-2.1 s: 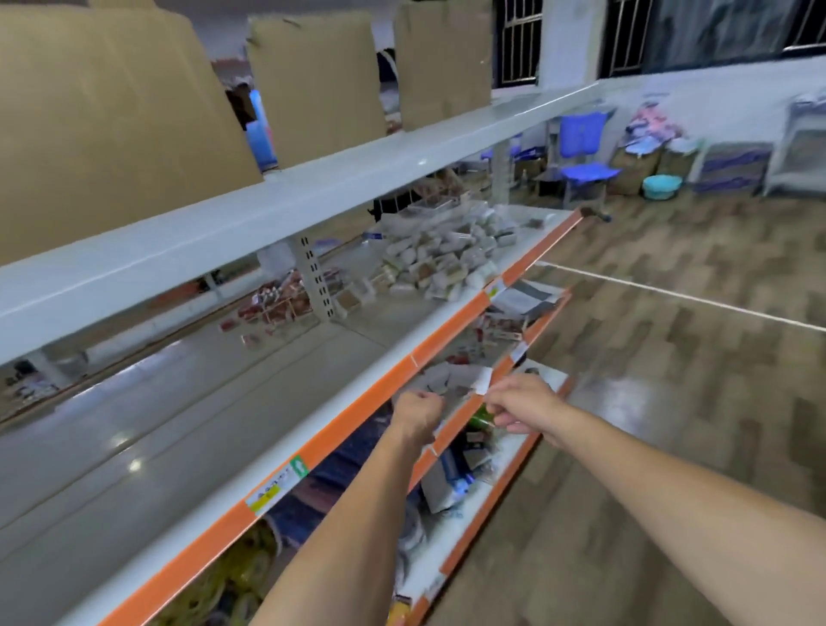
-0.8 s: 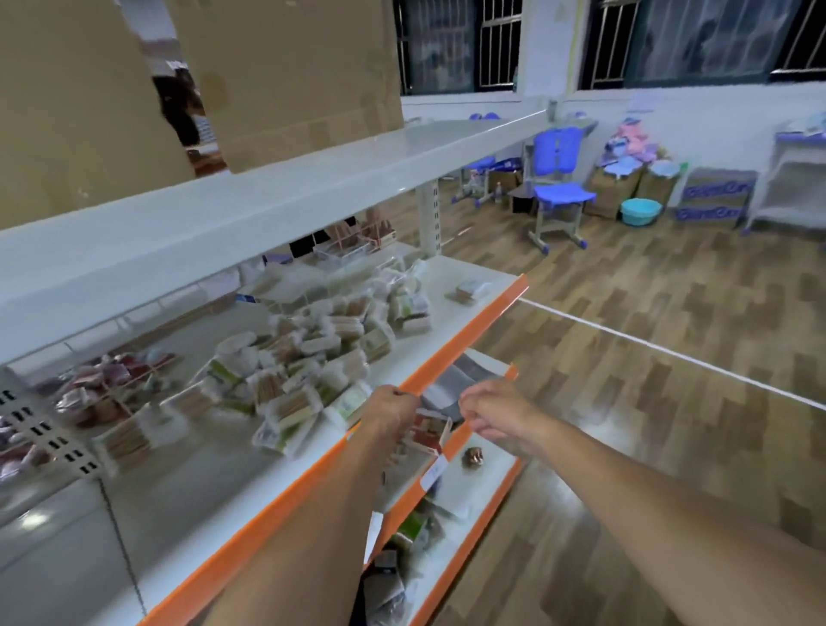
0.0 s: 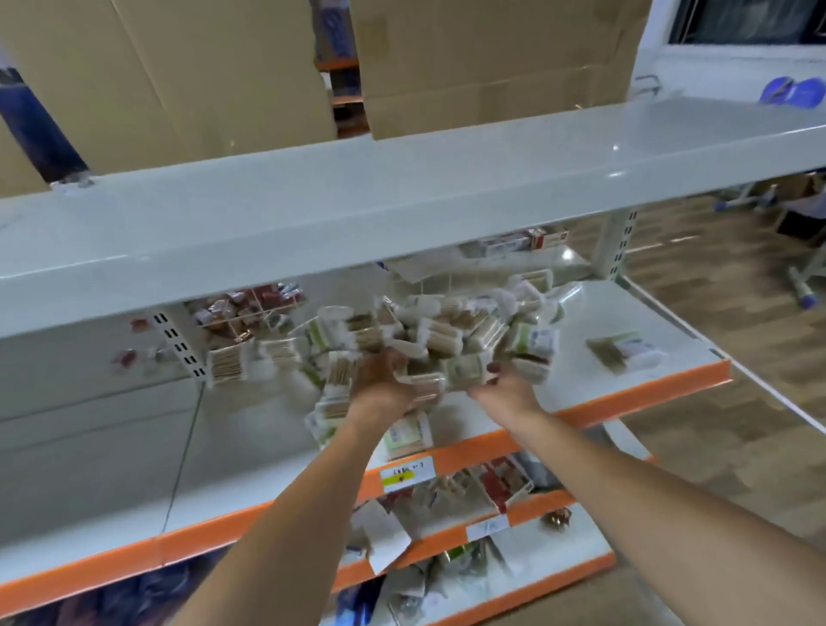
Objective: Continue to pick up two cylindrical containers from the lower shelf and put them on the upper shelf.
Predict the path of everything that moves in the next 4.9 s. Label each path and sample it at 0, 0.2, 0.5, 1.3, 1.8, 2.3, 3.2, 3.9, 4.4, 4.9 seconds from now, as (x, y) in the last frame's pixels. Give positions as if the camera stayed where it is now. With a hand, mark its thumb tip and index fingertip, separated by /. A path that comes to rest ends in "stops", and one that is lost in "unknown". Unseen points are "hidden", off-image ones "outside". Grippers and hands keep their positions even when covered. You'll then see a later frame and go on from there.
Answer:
clear cotton swab container: (423, 385) (428, 383) (426, 365) (416, 349) (411, 331) (420, 328) (350, 375) (147, 568) outside outside
clear cotton swab container: (465, 370) (465, 369) (467, 368) (472, 372) (463, 351) (470, 346) (404, 357) (228, 490) outside outside
left hand: (422, 387)/(416, 366) (444, 399)/(417, 371) (442, 375)/(424, 370) (420, 323)/(416, 342) (417, 316)/(418, 328) (432, 316)/(432, 325) (356, 360)/(343, 380) (154, 545)/(156, 570) outside outside
right hand: (468, 384)/(486, 365) (473, 365)/(500, 357) (461, 356)/(485, 367) (461, 363)/(464, 359) (455, 346)/(454, 344) (456, 332)/(453, 335) (392, 353)/(392, 348) (208, 498)/(221, 464) outside outside

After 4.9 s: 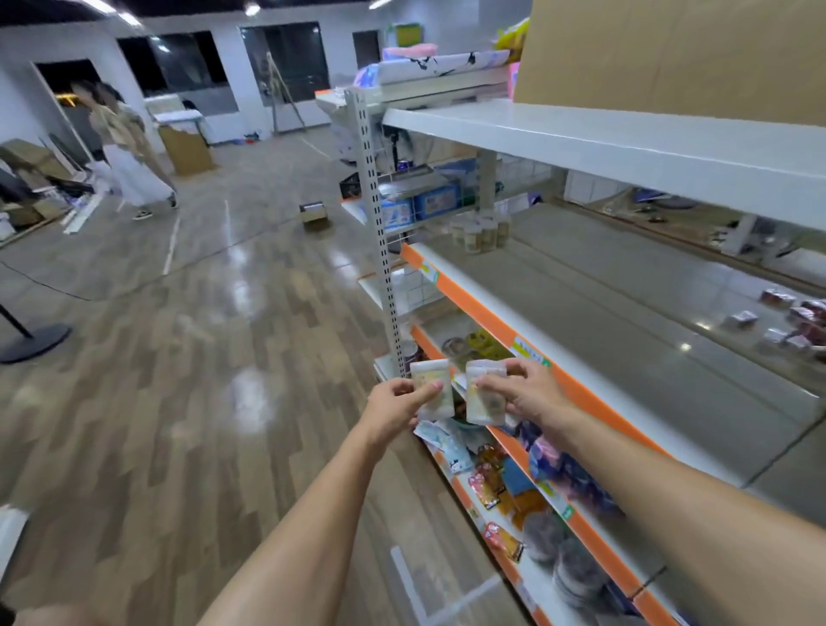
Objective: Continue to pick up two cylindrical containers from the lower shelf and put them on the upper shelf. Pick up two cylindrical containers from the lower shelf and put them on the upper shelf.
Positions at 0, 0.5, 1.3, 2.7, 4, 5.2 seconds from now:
clear cotton swab container: (434, 388) (382, 313) (406, 241) (439, 229) (440, 229) hidden
clear cotton swab container: (485, 391) (425, 306) (434, 246) (452, 236) (458, 242) hidden
left hand: (441, 382)/(432, 391) (387, 311)/(378, 316) (409, 241)/(404, 241) (438, 236)/(442, 230) (422, 240)/(426, 233) (529, 389)/(511, 385)
right hand: (475, 383)/(488, 371) (419, 301)/(430, 290) (432, 243)/(439, 239) (447, 243)/(458, 232) (450, 259)/(477, 252) (518, 438)/(540, 455)

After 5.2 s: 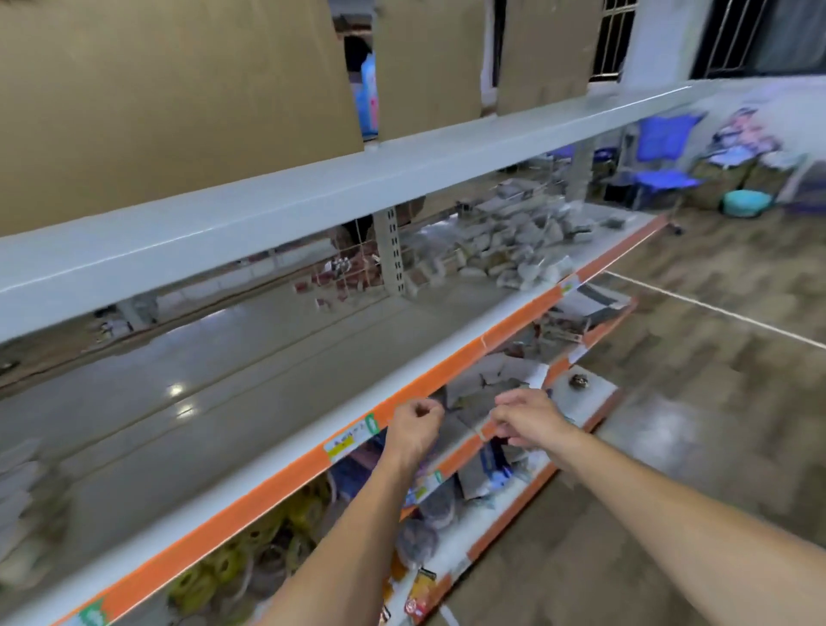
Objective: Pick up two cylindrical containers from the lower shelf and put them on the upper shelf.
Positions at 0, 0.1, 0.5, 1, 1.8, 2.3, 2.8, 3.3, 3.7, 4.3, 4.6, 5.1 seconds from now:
clear cotton swab container: hidden hidden hidden hidden hidden hidden (543, 229) (541, 231) (548, 222) (550, 213) stops
clear cotton swab container: hidden hidden hidden hidden hidden hidden (564, 224) (554, 228) (555, 224) (569, 203) stops
left hand: (436, 412)/(442, 421) (475, 398)/(479, 405) (581, 366)/(584, 372) (622, 294)/(624, 301) (625, 246)/(624, 248) (575, 234)/(561, 229) (553, 234)/(528, 225) (551, 232)/(527, 223) (560, 219)/(535, 222) (558, 199)/(545, 209) (563, 196)/(553, 208) (555, 202)/(549, 212)
right hand: (498, 419)/(499, 410) (531, 406)/(529, 397) (617, 384)/(615, 375) (648, 318)/(646, 319) (660, 256)/(655, 254) (612, 232)/(605, 231) (578, 231)/(563, 225) (559, 234)/(542, 227) (562, 233)/(543, 223) (566, 193)/(561, 199) (567, 192)/(559, 203) (574, 200)/(562, 208)

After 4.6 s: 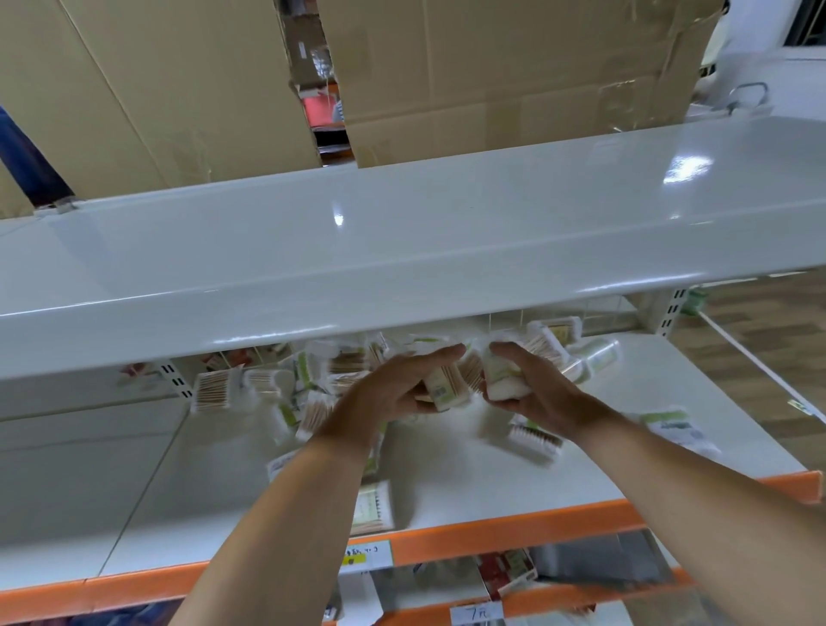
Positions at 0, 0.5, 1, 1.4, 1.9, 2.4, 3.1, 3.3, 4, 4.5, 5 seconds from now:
clear cotton swab container: (447, 383) (447, 379) (449, 380) (443, 387) (365, 421) (223, 467) outside outside outside outside outside
clear cotton swab container: (505, 373) (499, 374) (504, 375) (495, 385) (423, 404) (298, 437) (3, 593) outside outside outside outside
left hand: (464, 358)/(457, 365) (452, 360)/(448, 370) (457, 354)/(455, 366) (450, 366)/(448, 375) (372, 399)/(359, 412) (226, 443)/(214, 452) outside outside outside outside outside
right hand: (487, 350)/(477, 359) (487, 374)/(499, 366) (498, 391)/(498, 364) (484, 403)/(487, 373) (405, 409)/(402, 396) (268, 448)/(280, 422) outside outside outside outside outside

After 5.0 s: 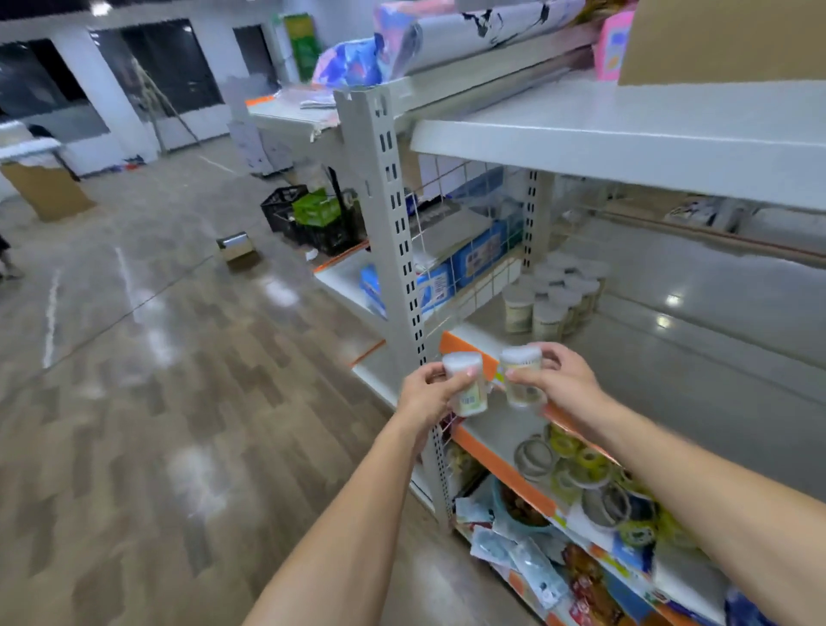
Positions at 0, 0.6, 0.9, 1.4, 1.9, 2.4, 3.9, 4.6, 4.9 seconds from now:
clear cotton swab container: (466, 383) (492, 324) (495, 321) (498, 321) (496, 318) (499, 321) hidden hidden hidden
clear cotton swab container: (523, 376) (544, 341) (540, 343) (529, 338) (529, 337) (532, 339) hidden hidden hidden
left hand: (474, 372)/(462, 370) (500, 326)/(491, 309) (507, 323)/(497, 313) (507, 322)/(502, 309) (508, 321)/(503, 305) (501, 339)/(482, 309) outside unknown
right hand: (504, 379)/(521, 354) (527, 340)/(555, 326) (523, 347)/(550, 330) (509, 333)/(546, 327) (512, 336)/(544, 330) (516, 353)/(575, 339) outside unknown

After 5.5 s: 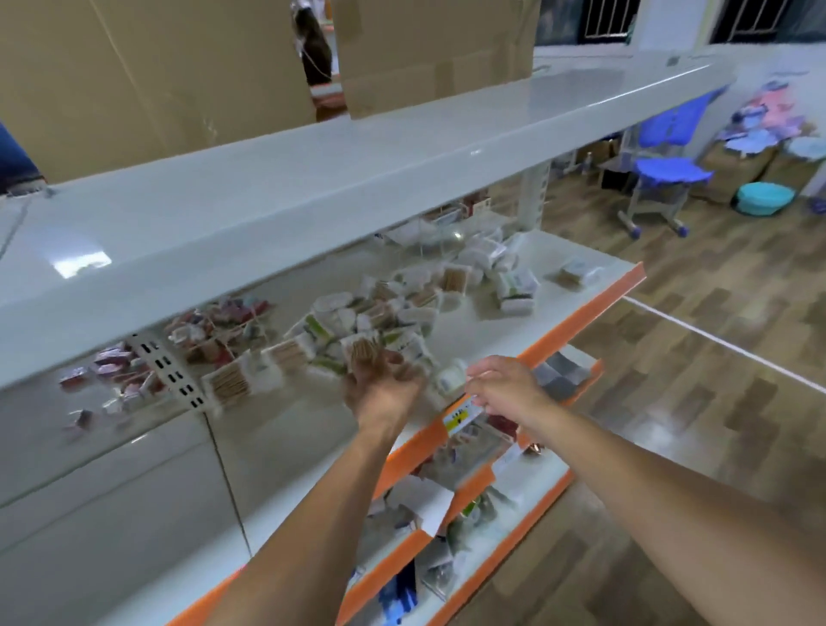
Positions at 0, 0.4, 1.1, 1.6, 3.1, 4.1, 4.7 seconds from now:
clear cotton swab container: hidden (405, 370) (386, 342) (380, 342) (247, 491) outside hidden
clear cotton swab container: (450, 378) (450, 378) (441, 380) (442, 361) (307, 433) outside outside
left hand: (421, 370)/(400, 363) (406, 379)/(396, 370) (377, 321)/(389, 340) (393, 336)/(391, 340) (251, 482)/(236, 502) outside unknown
right hand: (467, 387)/(464, 377) (463, 370)/(462, 351) (435, 367)/(448, 360) (422, 347)/(443, 355) (284, 440)/(285, 433) outside unknown

